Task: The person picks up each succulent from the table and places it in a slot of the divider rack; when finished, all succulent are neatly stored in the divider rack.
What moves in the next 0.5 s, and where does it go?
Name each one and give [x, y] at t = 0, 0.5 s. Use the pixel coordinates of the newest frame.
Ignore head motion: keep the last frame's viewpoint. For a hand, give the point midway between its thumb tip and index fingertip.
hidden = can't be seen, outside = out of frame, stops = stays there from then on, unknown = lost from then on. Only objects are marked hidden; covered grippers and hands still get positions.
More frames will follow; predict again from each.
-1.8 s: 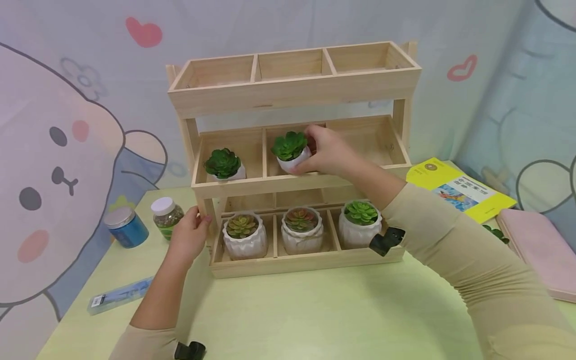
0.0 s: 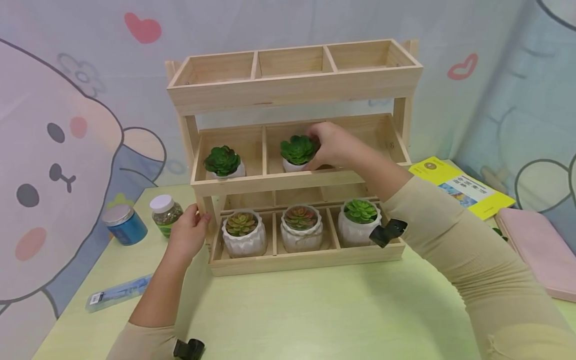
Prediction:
right hand: [300, 158] [317, 152]

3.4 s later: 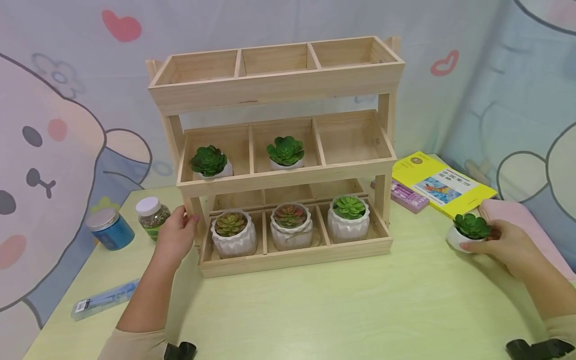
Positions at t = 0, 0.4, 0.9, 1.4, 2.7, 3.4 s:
green succulent in white pot: [469, 233] [460, 221] [424, 198] [384, 141] [349, 143] [353, 146]
right hand: [454, 234] [446, 226] [417, 202] [376, 151] [346, 146] [351, 149]

